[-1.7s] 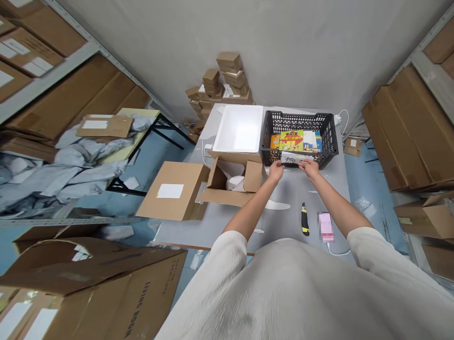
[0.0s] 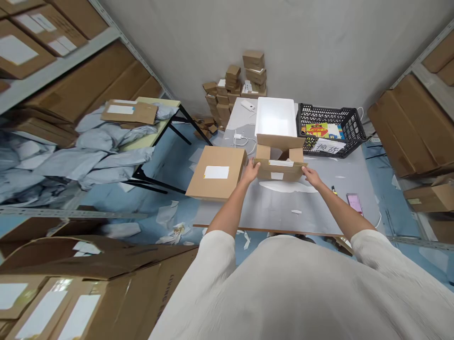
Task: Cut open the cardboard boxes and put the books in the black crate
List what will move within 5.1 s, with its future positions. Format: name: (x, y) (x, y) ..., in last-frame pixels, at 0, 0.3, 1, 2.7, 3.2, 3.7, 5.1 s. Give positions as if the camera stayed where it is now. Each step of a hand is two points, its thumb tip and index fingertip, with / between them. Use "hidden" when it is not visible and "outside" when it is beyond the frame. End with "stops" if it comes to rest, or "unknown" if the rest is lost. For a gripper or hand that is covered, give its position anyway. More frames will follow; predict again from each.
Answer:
open cardboard box with raised flaps: (279, 160) (280, 161) (302, 160) (388, 222) (395, 246) stops
left hand: (259, 165)/(254, 158) (261, 168)/(258, 162) (280, 170)/(280, 164) (398, 205)/(402, 193) (358, 194)/(364, 189) (318, 194)/(322, 189) (219, 189)/(221, 179)
right hand: (300, 167)/(301, 171) (303, 173)/(304, 170) (329, 174)/(328, 171) (447, 254)/(446, 251) (397, 218)/(391, 215) (354, 207)/(350, 205) (249, 185)/(247, 183)

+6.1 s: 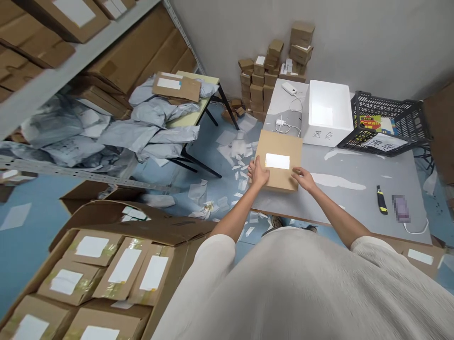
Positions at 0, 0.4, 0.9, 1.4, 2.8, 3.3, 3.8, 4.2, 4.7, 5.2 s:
taped cardboard box with white labels: (278, 161) (306, 168) (339, 183) (338, 183) (327, 181) (330, 182) (339, 174) (337, 178) (343, 175) (335, 177)
left hand: (267, 171)/(258, 157) (296, 178)/(288, 163) (332, 193)/(325, 178) (333, 198)/(326, 182) (310, 175)/(303, 165) (319, 169)/(305, 160) (319, 158)/(309, 159) (321, 171)/(311, 163) (327, 172)/(317, 156) (318, 175)/(306, 167)
right hand: (292, 174)/(292, 170) (322, 182)/(321, 179) (359, 200)/(355, 195) (358, 194)/(358, 185) (359, 185)/(355, 188) (361, 178)/(362, 172) (385, 173)/(372, 176) (376, 179)/(370, 174) unknown

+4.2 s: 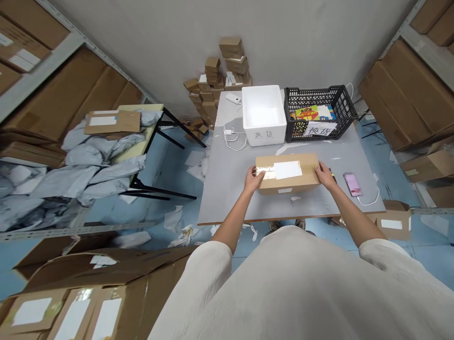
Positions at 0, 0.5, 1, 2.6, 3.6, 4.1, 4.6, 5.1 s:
taped cardboard box with white labels: (287, 173) (291, 169) (288, 172) (290, 164) (262, 157) (255, 159) (294, 159) (283, 157)
left hand: (264, 171)/(256, 165) (266, 171)/(256, 157) (264, 175)/(255, 170) (262, 163)/(258, 163) (271, 155)/(265, 143) (228, 160)/(225, 151) (271, 162)/(268, 152) (304, 162)/(307, 156)

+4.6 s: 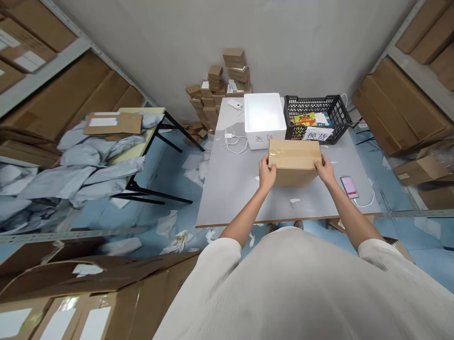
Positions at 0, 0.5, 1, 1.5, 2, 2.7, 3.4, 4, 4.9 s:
taped cardboard box with white labels: (294, 161) (284, 159) (265, 158) (269, 163) (279, 170) stops
black and yellow utility knife: (331, 182) (331, 182) (331, 182) (331, 182) (331, 182) (331, 180) (327, 180) (325, 157) (266, 166)
left hand: (273, 163)/(270, 154) (304, 163)/(307, 157) (259, 155)/(255, 148) (240, 169)/(239, 162) (256, 179)/(253, 167) (282, 174)/(280, 167) (276, 175)/(275, 168) (271, 177)/(273, 172) (262, 183)/(266, 176)
right hand: (314, 160)/(317, 152) (317, 153)/(308, 151) (294, 168)/(297, 164) (292, 167)/(297, 160) (301, 174)/(304, 166) (329, 186)/(330, 185) (326, 188)/(328, 184) (322, 155)/(323, 156) (269, 167)/(269, 166)

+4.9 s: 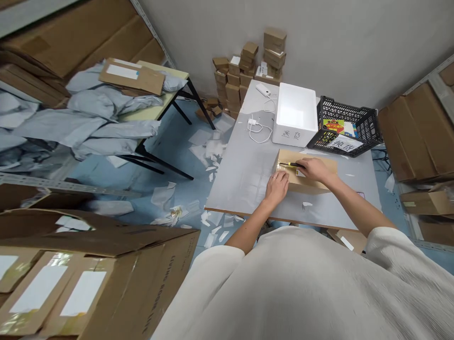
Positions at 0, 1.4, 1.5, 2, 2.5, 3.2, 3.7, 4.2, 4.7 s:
black and yellow utility knife: (294, 165) (294, 164) (295, 164) (301, 165) (309, 167) (330, 173) (349, 176) (356, 180) (350, 179)
left hand: (287, 181)/(292, 175) (287, 181)/(292, 175) (287, 181)/(292, 175) (288, 180)/(290, 173) (287, 179)/(287, 170) (286, 179)/(286, 170) (286, 177)/(286, 169) (314, 189)/(318, 172) (312, 187)/(316, 174)
right hand: (298, 167)/(297, 166) (298, 167)/(296, 166) (299, 167)/(297, 166) (302, 168)/(300, 166) (311, 170)/(309, 169) (329, 173)/(326, 173) (351, 178)/(347, 177) (356, 182)/(350, 180) (348, 181)/(344, 184)

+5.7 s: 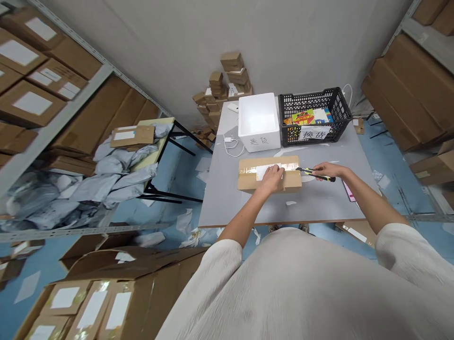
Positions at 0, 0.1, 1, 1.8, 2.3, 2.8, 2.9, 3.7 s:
black and yellow utility knife: (316, 174) (318, 174) (316, 171) (310, 172) (313, 171) (307, 160) (296, 157) (289, 163)
left hand: (282, 190)/(284, 175) (282, 191)/(284, 176) (282, 168)/(285, 159) (285, 168)/(284, 156) (285, 168)/(285, 158) (279, 173)/(277, 162) (274, 182)/(271, 170) (262, 178)/(261, 172)
right hand: (309, 175)/(317, 178) (310, 176)/(317, 179) (315, 170)/(316, 176) (312, 176)/(308, 169) (314, 173)/(311, 167) (305, 164)/(304, 157) (294, 161)/(293, 156) (286, 168)/(288, 166)

